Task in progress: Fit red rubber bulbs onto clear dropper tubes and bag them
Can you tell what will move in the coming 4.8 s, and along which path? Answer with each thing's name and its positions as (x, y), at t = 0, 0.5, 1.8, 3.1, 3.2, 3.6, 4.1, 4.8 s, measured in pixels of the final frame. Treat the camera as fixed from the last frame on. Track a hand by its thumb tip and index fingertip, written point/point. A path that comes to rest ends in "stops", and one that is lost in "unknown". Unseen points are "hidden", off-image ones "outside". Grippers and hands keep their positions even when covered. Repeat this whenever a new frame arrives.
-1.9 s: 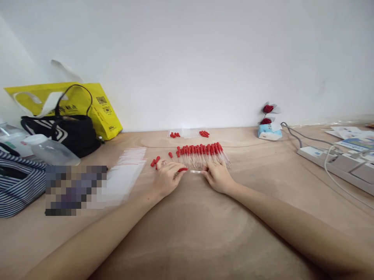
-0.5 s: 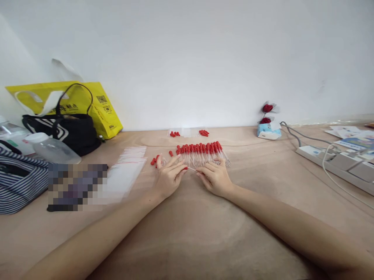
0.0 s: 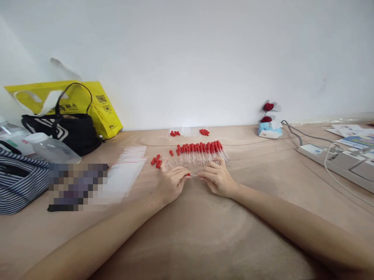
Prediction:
red rubber bulb: (187, 177) (190, 179) (174, 154) stops
clear dropper tube: (196, 177) (197, 179) (178, 164) hidden hidden hidden hidden (177, 163)
red rubber bulb: (158, 157) (158, 157) hidden (152, 150) (153, 147) (156, 143) (186, 164) (188, 176)
clear dropper tube: hidden hidden (171, 166) (167, 163) (167, 162) (167, 164) (202, 176) (202, 174)
left hand: (189, 175)/(191, 177) (193, 179)/(195, 181) (179, 151)/(177, 148) (160, 151)/(157, 154) (159, 148)/(157, 149) (158, 144)/(156, 144) (187, 167)/(187, 164) (190, 177)/(190, 177)
right hand: (201, 178)/(199, 178) (201, 177)/(200, 179) (198, 173)/(197, 163) (174, 167)/(176, 167) (175, 166)/(176, 167) (178, 167)/(178, 167) (213, 175)/(216, 176) (208, 173)/(210, 174)

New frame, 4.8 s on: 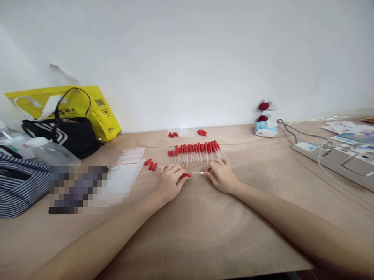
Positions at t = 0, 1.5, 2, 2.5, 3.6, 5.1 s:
red rubber bulb: (186, 176) (189, 180) (183, 166) (161, 149) (174, 148) (174, 148)
clear dropper tube: (200, 173) (197, 179) (194, 169) (170, 164) (177, 158) hidden
red rubber bulb: (147, 162) (147, 162) (147, 162) hidden (147, 162) (187, 178)
clear dropper tube: (165, 174) (165, 174) (165, 174) (165, 174) (165, 173) (200, 176)
left hand: (187, 176)/(188, 177) (192, 180)/(193, 182) (190, 169)/(184, 161) (169, 153)/(166, 149) (153, 163)/(152, 162) (190, 179)/(191, 175)
right hand: (206, 172)/(208, 173) (201, 178)/(199, 180) (199, 172)/(195, 174) (201, 176)/(200, 173) (164, 182)/(172, 178) (207, 177)/(206, 173)

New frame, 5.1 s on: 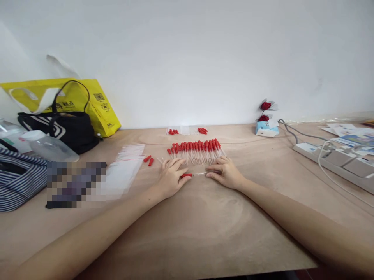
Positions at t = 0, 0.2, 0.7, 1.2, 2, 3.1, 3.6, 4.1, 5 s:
red rubber bulb: (186, 176) (189, 174) (189, 169) (187, 171) (191, 175) (169, 147) stops
clear dropper tube: (200, 174) (198, 173) (197, 168) (195, 172) (198, 176) (169, 160) (169, 157) hidden hidden
red rubber bulb: (147, 159) (147, 159) (147, 159) (147, 159) (147, 159) hidden (144, 155) (145, 155) (190, 169)
clear dropper tube: (160, 173) (160, 173) (160, 173) (160, 173) (160, 173) (160, 173) (160, 173) (159, 164) (201, 167)
left hand: (190, 177)/(190, 173) (189, 174)/(191, 175) (188, 171)/(191, 170) (188, 170)/(190, 172) (193, 176)/(194, 177) (173, 145)/(170, 143) (149, 157)/(147, 157) (148, 156)/(149, 157) (190, 171)/(193, 170)
right hand: (206, 175)/(205, 171) (203, 173)/(204, 173) (204, 170)/(202, 168) (202, 175)/(199, 175) (201, 175)/(199, 176) (203, 174)/(199, 168) (173, 171)/(176, 172) (160, 168)/(165, 170) (212, 171)/(205, 169)

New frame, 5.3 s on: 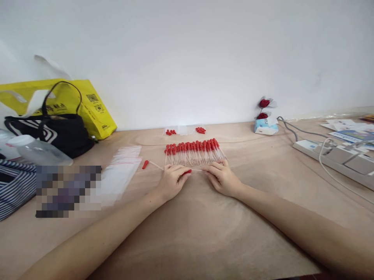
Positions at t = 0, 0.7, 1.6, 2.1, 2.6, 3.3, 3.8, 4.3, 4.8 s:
red rubber bulb: (188, 172) (190, 178) (184, 170) (169, 151) (160, 147) (164, 150) stops
clear dropper tube: (198, 170) (198, 177) (195, 172) (183, 165) (163, 159) stops
red rubber bulb: (146, 164) (146, 164) (146, 164) (146, 164) (146, 164) (142, 161) (156, 156) (180, 177) (184, 176)
clear dropper tube: (156, 165) (156, 165) (156, 165) (156, 165) (156, 165) (156, 168) (181, 184) (198, 182) (199, 181)
left hand: (190, 174)/(192, 172) (192, 179)/(192, 181) (191, 179)/(180, 155) (177, 153)/(176, 156) (170, 153)/(163, 151) (150, 164)/(146, 162) (159, 160)/(160, 156) (183, 180)/(183, 170) (186, 175)/(188, 175)
right hand: (209, 174)/(202, 173) (211, 176)/(203, 179) (201, 174)/(198, 176) (194, 180)/(192, 173) (198, 177)/(196, 174) (157, 173)/(164, 170) (190, 183)/(194, 183) (202, 183)/(204, 178) (206, 177)/(207, 179)

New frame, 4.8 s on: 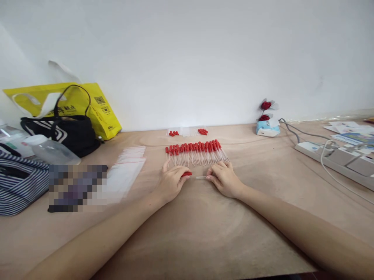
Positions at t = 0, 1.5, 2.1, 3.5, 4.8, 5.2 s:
red rubber bulb: (187, 174) (190, 179) (183, 172) (160, 151) hidden hidden
clear dropper tube: (202, 178) (197, 178) (193, 174) (164, 160) hidden hidden
clear zip bag: (119, 180) (119, 180) (119, 180) hidden (108, 184) (118, 184)
left hand: (188, 175)/(190, 174) (192, 179)/(193, 181) (188, 173)/(189, 175) (166, 150)/(164, 151) (145, 167)/(139, 161) (133, 168)/(137, 168)
right hand: (208, 177)/(209, 179) (203, 179)/(199, 180) (200, 177)/(197, 175) (200, 178)/(198, 178) (212, 188)/(204, 175) (212, 188)/(205, 175)

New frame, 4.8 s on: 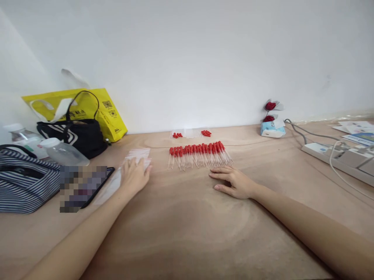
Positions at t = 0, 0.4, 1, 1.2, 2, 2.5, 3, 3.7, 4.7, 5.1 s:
clear zip bag: (117, 184) (125, 184) (188, 186) (188, 185) (188, 185) (191, 183) stops
dropper with red bulb: (224, 152) (224, 152) (224, 152) (224, 152) (224, 152) (224, 152) (224, 150) (226, 163) (197, 183) (197, 183)
left hand: (151, 168)/(145, 163) (140, 168)/(143, 169) (201, 203)/(203, 180) (199, 202)/(200, 178) (199, 197)/(200, 173) (194, 193)/(197, 174) (193, 193)/(196, 175) (194, 193)/(197, 174) (191, 193)/(198, 181) (191, 196)/(198, 181)
right hand: (217, 189)/(209, 176) (217, 189)/(209, 176) (214, 194)/(206, 184) (214, 196)/(204, 186) (212, 216)/(196, 190) (212, 189)/(206, 182) (220, 142)/(219, 143) (234, 151)/(233, 152) (220, 156)/(217, 157) (216, 142)/(217, 143)

